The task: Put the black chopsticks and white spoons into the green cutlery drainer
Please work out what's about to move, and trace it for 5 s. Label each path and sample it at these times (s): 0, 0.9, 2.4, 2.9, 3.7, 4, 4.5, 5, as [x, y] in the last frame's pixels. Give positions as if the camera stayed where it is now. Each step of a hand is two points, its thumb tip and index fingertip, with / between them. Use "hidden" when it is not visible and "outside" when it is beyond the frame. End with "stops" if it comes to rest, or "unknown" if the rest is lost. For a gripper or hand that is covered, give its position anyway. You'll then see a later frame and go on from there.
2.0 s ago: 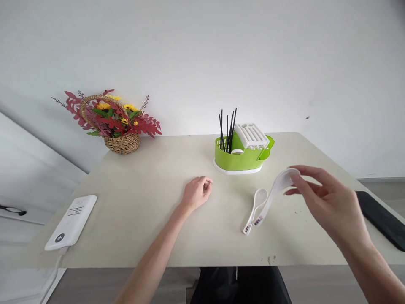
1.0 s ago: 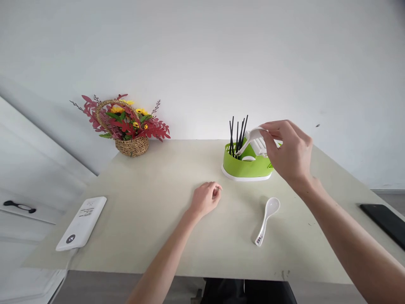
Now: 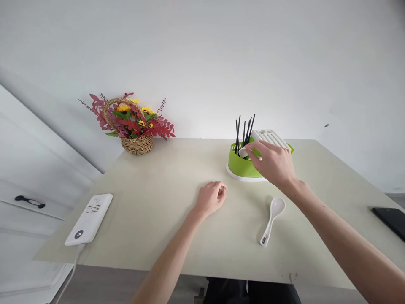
white soup spoon: [273, 218] [273, 218] [272, 218] [271, 219] [267, 152] [266, 124] [246, 137] [239, 143]
right hand: [250, 149]/[247, 151] [257, 162]/[253, 154] [279, 201]/[278, 208] [281, 203]/[280, 210] unknown

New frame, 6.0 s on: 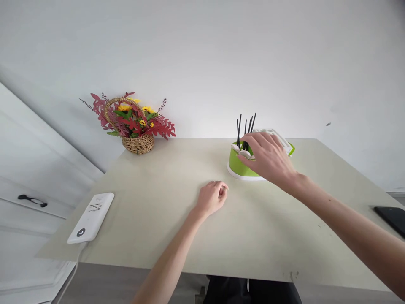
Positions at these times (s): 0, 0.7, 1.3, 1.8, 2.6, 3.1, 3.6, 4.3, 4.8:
green cutlery drainer: [254, 162] [271, 156] [303, 151] [304, 148] stops
right hand: [241, 152]/[240, 141] [270, 155]/[277, 128] [304, 154]/[315, 124] [278, 199]/[274, 179] [274, 199]/[269, 182] [275, 198]/[269, 183] [276, 197]/[269, 183] [278, 196]/[270, 183] [281, 194]/[273, 184]

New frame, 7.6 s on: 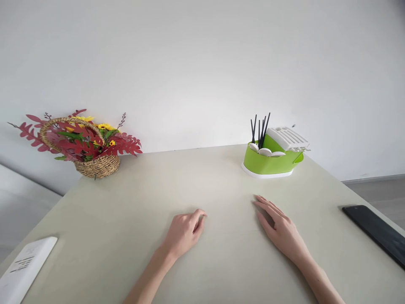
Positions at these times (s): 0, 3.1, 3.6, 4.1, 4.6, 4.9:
green cutlery drainer: [275, 156] [272, 157] hidden hidden [251, 162] [245, 164]
right hand: [260, 215]/[253, 203] [294, 162]/[288, 161] unknown

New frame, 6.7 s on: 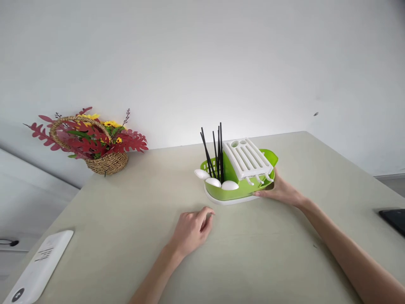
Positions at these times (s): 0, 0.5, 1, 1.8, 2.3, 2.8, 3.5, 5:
green cutlery drainer: [239, 177] [229, 177] stops
bunch of black chopsticks: [215, 155] [215, 155] [215, 155] [215, 155] [220, 155] [205, 143] [184, 125] [131, 240]
left hand: [209, 219]/[213, 218] [207, 215]/[210, 214] [194, 202]/[193, 203] [183, 120]/[174, 125] [220, 132]/[211, 134] unknown
right hand: [254, 193]/[256, 160] [242, 195]/[251, 163] [239, 195]/[248, 167] [240, 196]/[248, 167] [239, 194]/[247, 164] [240, 193]/[247, 163] [241, 194]/[248, 167] [242, 196]/[249, 173]

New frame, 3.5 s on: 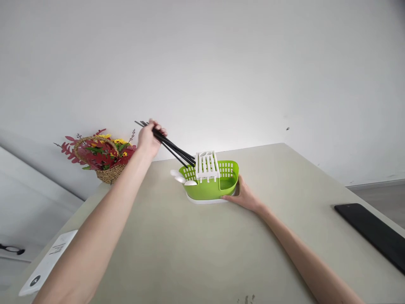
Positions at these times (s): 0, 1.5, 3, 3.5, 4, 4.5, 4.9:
bunch of black chopsticks: [168, 144] [132, 228] [121, 238] [124, 234] stops
left hand: [156, 120]/[155, 125] [155, 196]/[153, 198] [152, 201]/[149, 203] [150, 199]/[140, 194] [166, 184]/[162, 177] [189, 179]/[186, 173] [193, 180]/[190, 181]

